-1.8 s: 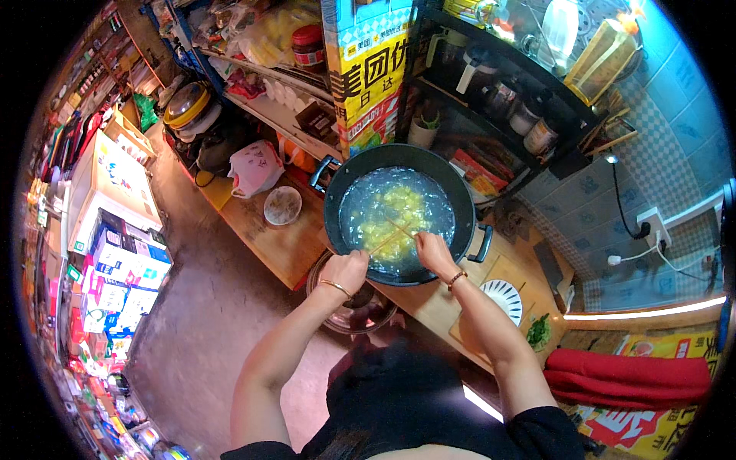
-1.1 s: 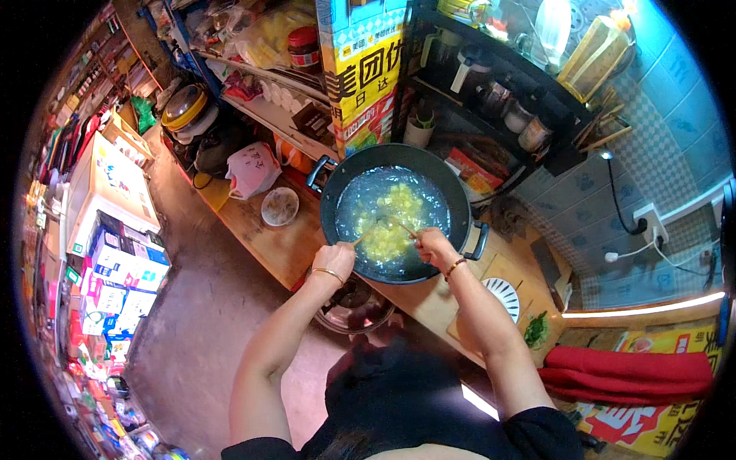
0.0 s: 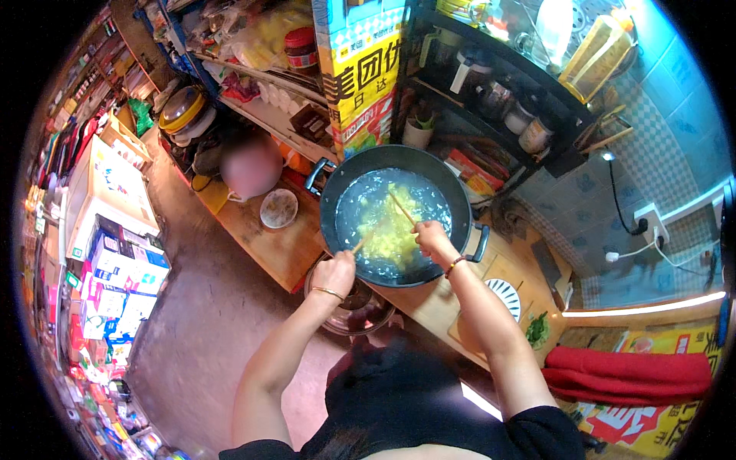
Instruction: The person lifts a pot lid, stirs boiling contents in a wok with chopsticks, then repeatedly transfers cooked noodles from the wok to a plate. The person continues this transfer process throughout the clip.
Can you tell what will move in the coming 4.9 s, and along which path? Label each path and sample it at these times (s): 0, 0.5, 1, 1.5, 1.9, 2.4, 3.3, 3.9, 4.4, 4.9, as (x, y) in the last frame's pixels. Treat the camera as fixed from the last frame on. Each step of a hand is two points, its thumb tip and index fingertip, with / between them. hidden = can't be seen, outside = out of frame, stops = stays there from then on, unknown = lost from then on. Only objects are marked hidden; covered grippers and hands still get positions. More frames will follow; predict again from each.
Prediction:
wooden chopstick: (404, 210) (376, 247) (423, 268) (537, 298) (544, 345) (530, 312) (417, 231) (388, 254) (369, 258) (346, 292)
wooden chopstick: (362, 243) (352, 244) (337, 240) (459, 338) (518, 329) stops
white plate with blue petal pattern holding dough: (496, 302) (496, 302) (496, 302) (496, 302) (496, 302) (496, 308) (346, 341) (305, 290) (337, 272) (330, 264)
left hand: (350, 261)/(345, 262) (340, 251)/(337, 252) (306, 263)/(302, 264) (428, 343)/(429, 343) (481, 355)/(475, 355) (457, 299)/(463, 298) (312, 351)/(318, 334) (284, 300)/(295, 286) (303, 283)/(317, 268) (296, 280)/(307, 267)
right hand: (415, 227)/(410, 233) (402, 257)/(403, 259) (431, 281)/(436, 283) (512, 331)/(510, 327) (530, 365)/(525, 365) (520, 329)/(513, 327) (445, 247)/(442, 244) (416, 276)/(413, 265) (415, 285)/(407, 269) (399, 304)/(389, 293)

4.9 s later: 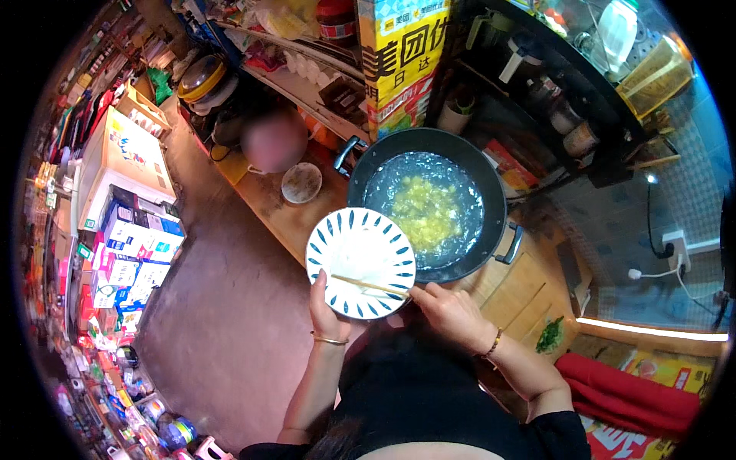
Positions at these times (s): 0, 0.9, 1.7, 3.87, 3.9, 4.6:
wooden chopstick: (371, 286) (441, 223) (417, 233) (401, 250) (401, 249) (402, 243)
right hand: (425, 304)/(417, 291) (463, 240)/(462, 238) (440, 266)/(437, 256) (433, 280)/(429, 269) (434, 279)/(430, 268) (439, 271)/(435, 260)

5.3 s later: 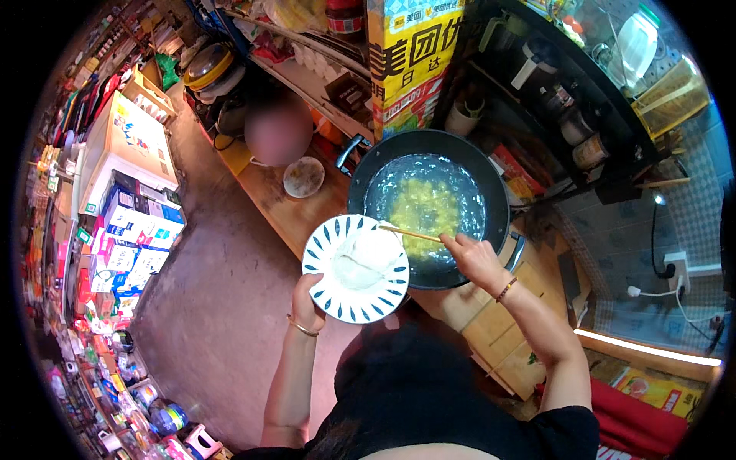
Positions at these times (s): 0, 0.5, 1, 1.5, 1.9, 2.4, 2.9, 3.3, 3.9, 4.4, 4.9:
wooden chopstick: (412, 233) (441, 216) (417, 250) (400, 255) (407, 253) (416, 246) (443, 221) (411, 247) (399, 248) (400, 241) (405, 253)
white plate with blue petal pattern holding dough: (355, 268) (356, 268) (359, 270) (363, 272) (363, 272) (361, 273) (363, 274) (366, 275) (362, 276) (360, 272) (356, 283)
left hand: (320, 274)/(330, 259) (318, 275)/(329, 260) (322, 280)/(332, 263) (330, 285)/(338, 267) (329, 286)/(336, 268) (327, 285)/(335, 269) (328, 284)/(337, 268) (331, 285)/(339, 271) (326, 282)/(338, 267) (323, 276)/(335, 263) (318, 280)/(336, 269)
right hand: (460, 252)/(446, 237) (464, 233)/(461, 229) (450, 271)/(453, 272) (431, 281)/(435, 284) (439, 280)/(443, 278) (460, 268)/(454, 254) (468, 239)/(466, 233) (444, 271)/(449, 274) (434, 269)/(438, 266) (435, 261)/(438, 258) (441, 269)/(444, 264)

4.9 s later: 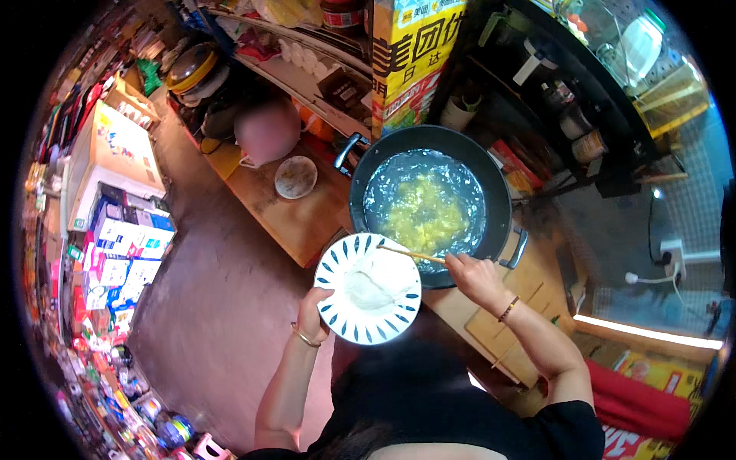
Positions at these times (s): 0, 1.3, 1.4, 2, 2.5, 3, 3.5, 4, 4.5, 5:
wooden chopstick: (414, 254) (428, 279) (408, 281) (408, 275) (416, 275) (423, 265) (441, 235) (401, 267) (401, 267) (406, 263)
white plate with blue petal pattern holding dough: (367, 289) (360, 284) (362, 283) (362, 282) (361, 285) (359, 284) (359, 276) stops
left hand: (329, 289)/(344, 275) (325, 283)/(342, 269) (328, 284)/(344, 269) (325, 287)/(342, 267) (322, 289)/(340, 269) (319, 283)/(337, 265) (319, 271)/(335, 256) (328, 280)/(342, 264) (327, 281)/(343, 264) (319, 276)/(333, 260)
right hand: (451, 268)/(454, 263) (444, 303)/(443, 307) (425, 317)/(422, 317) (424, 311)/(425, 312) (438, 310)/(443, 301) (456, 291)/(457, 280) (465, 260)/(464, 259) (422, 303)/(426, 310) (420, 299)/(423, 303) (428, 292)/(432, 296)

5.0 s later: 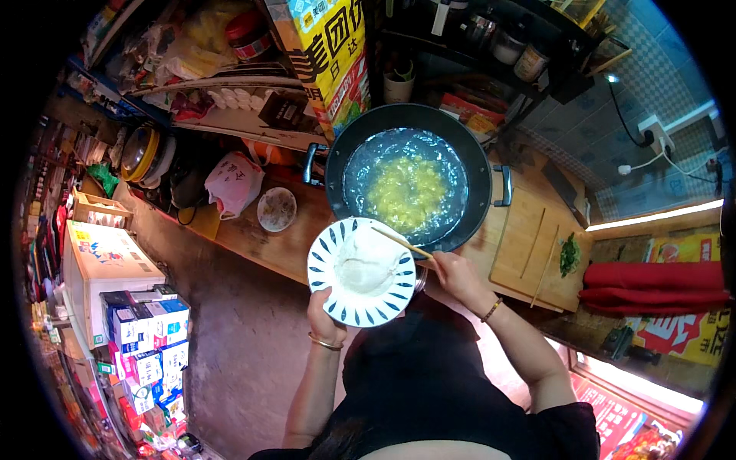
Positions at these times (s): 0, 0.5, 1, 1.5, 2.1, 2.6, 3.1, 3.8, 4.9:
wooden chopstick: (403, 243) (408, 239) (417, 238) (404, 238) (414, 217) (430, 225) (403, 250) (408, 245) (403, 243)
right hand: (434, 261)/(439, 263) (445, 251)/(449, 249) (448, 249)/(455, 253) (437, 254)/(444, 254) (453, 230)/(454, 227) (459, 244)/(465, 247) (432, 272)/(438, 275) (443, 263)/(446, 262) (438, 257)/(444, 259)

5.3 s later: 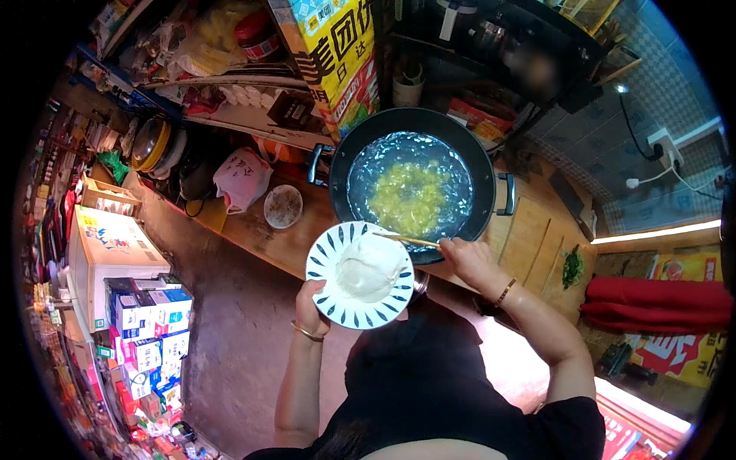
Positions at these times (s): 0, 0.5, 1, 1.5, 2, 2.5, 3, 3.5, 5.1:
wooden chopstick: (408, 240) (423, 209) (429, 236) (410, 253) (414, 249) (423, 247) (439, 235) (417, 247) (434, 220)
left hand: (321, 281)/(335, 264) (319, 276)/(332, 263) (331, 282)/(342, 266) (337, 285)/(349, 266) (332, 284)/(343, 265) (331, 285)/(342, 265) unknown
right hand: (444, 252)/(448, 249) (458, 221)/(459, 218) (457, 252)/(461, 258) (439, 279)/(441, 282) (446, 269)/(452, 272) (465, 265)/(462, 260) (469, 257)/(468, 258) (450, 264)/(449, 256) (459, 232)/(464, 232)

